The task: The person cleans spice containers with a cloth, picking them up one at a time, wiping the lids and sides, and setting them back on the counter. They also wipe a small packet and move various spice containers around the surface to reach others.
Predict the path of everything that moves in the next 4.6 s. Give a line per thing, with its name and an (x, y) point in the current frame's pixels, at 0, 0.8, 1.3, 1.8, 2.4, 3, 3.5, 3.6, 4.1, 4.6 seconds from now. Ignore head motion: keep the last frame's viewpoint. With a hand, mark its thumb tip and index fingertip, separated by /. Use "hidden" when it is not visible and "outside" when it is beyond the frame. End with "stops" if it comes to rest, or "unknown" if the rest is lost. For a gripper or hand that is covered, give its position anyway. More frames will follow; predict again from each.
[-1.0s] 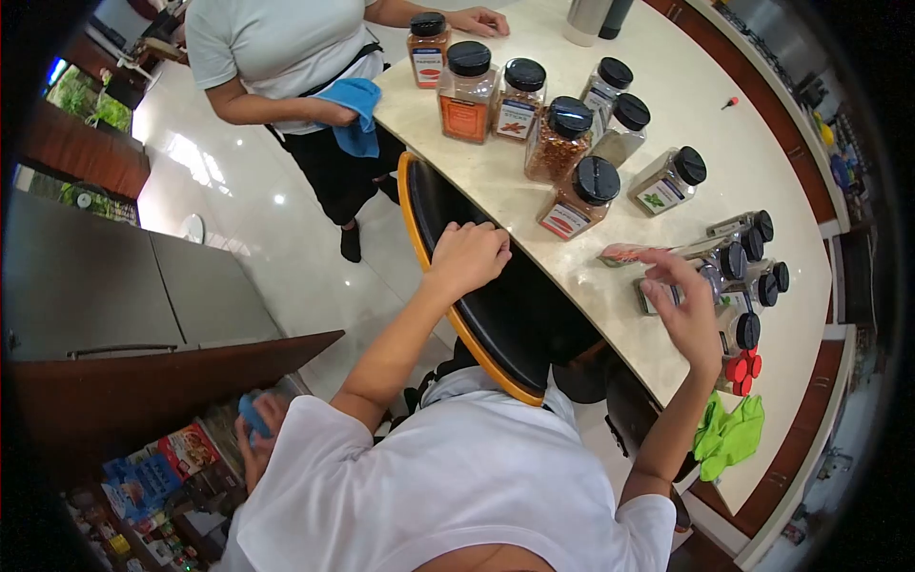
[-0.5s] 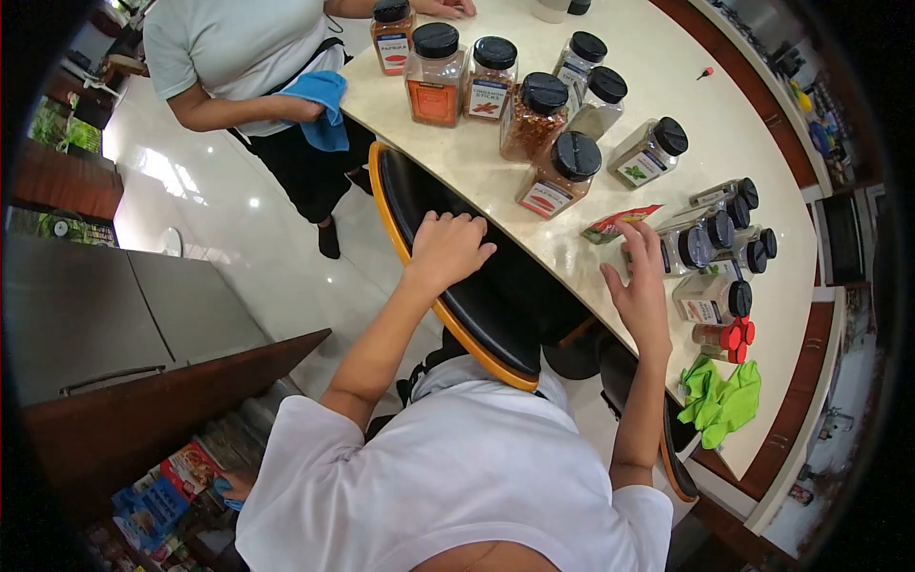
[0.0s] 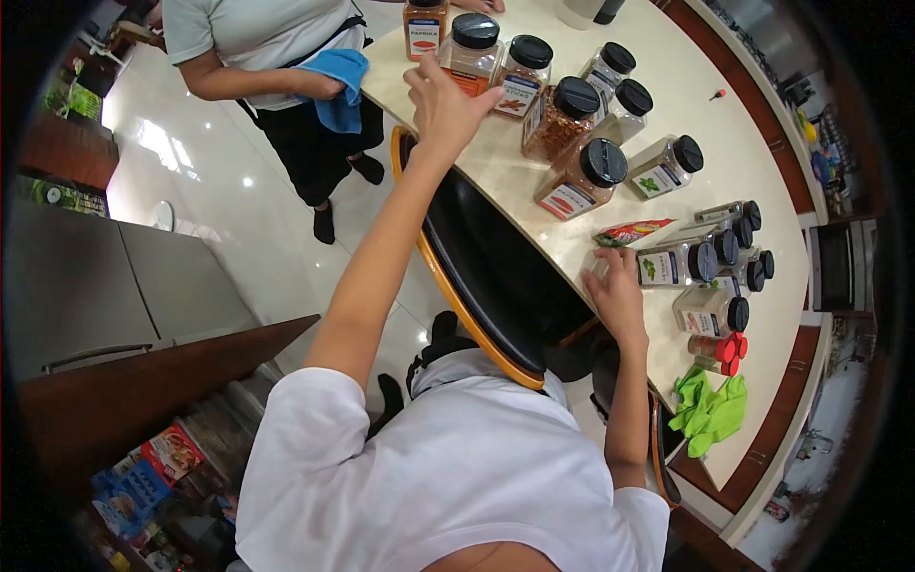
large black-lidded jar of orange spice powder: (469, 54) (432, 78) (433, 82) (478, 123) (460, 81) stops
left hand: (500, 93)/(426, 54) (442, 41)/(411, 16) (449, 65)/(427, 12) (481, 129)/(472, 66) (580, 115)/(608, 93) (572, 118)/(578, 93) (615, 216)/(605, 149) (614, 212)/(601, 141) (507, 184)/(507, 148) (574, 210)/(578, 135)

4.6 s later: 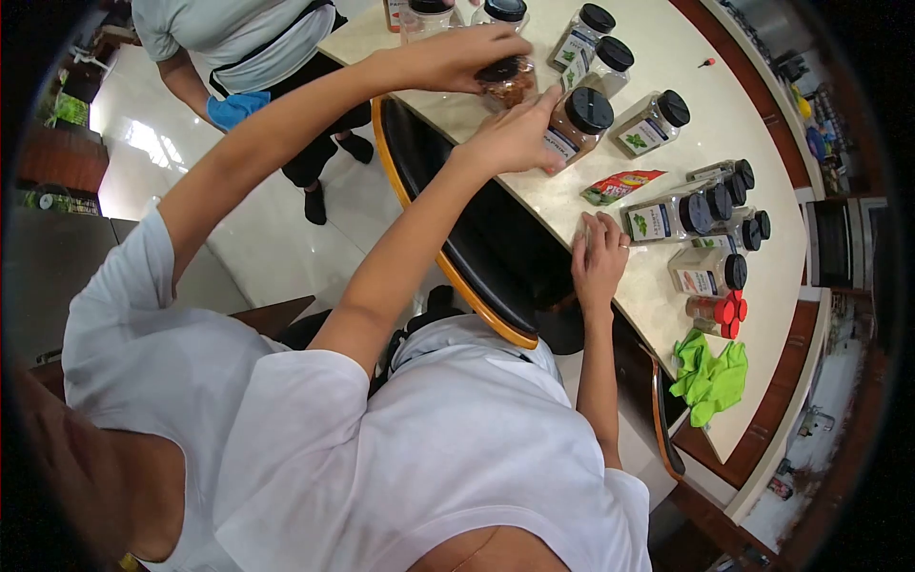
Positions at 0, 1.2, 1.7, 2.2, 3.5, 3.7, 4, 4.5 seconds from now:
black-lidded jar of brown spice with red label: (573, 129) (488, 93) stops
green cleaning cloth: (709, 376) (709, 376) (709, 376) (720, 382) (741, 388) stops
black-lidded jar of pale spice powder: (705, 269) (705, 269) (705, 269) (705, 269) (705, 269) (705, 271) (678, 306) (655, 308)
left hand: (558, 161)/(557, 88) (380, 138)/(384, 56) unknown
right hand: (584, 235)/(589, 215) (758, 323)/(764, 312) unknown

